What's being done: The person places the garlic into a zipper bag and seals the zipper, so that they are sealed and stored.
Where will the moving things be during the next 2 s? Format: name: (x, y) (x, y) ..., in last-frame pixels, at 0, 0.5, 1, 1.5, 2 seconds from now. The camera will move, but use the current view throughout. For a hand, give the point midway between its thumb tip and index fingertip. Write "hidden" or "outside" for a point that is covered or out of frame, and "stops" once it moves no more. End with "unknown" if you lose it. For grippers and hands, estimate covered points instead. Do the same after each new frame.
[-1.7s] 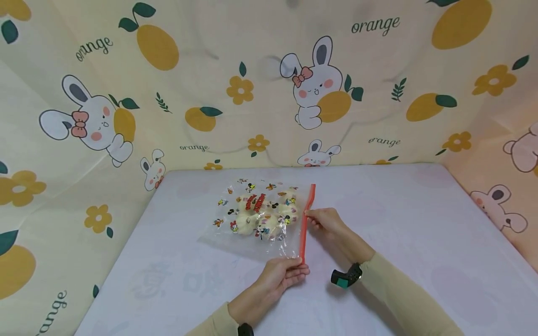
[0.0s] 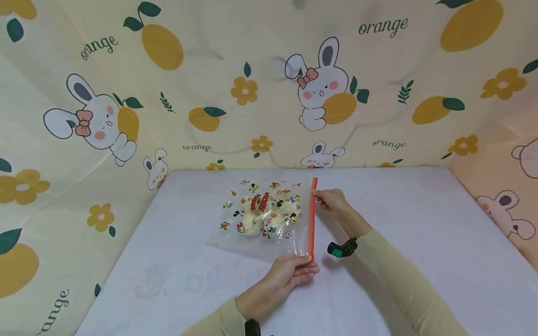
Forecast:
left hand: (318, 258) (318, 258) (321, 265) (324, 269) (332, 260)
right hand: (317, 194) (319, 194) (324, 187) (326, 183) (325, 201)

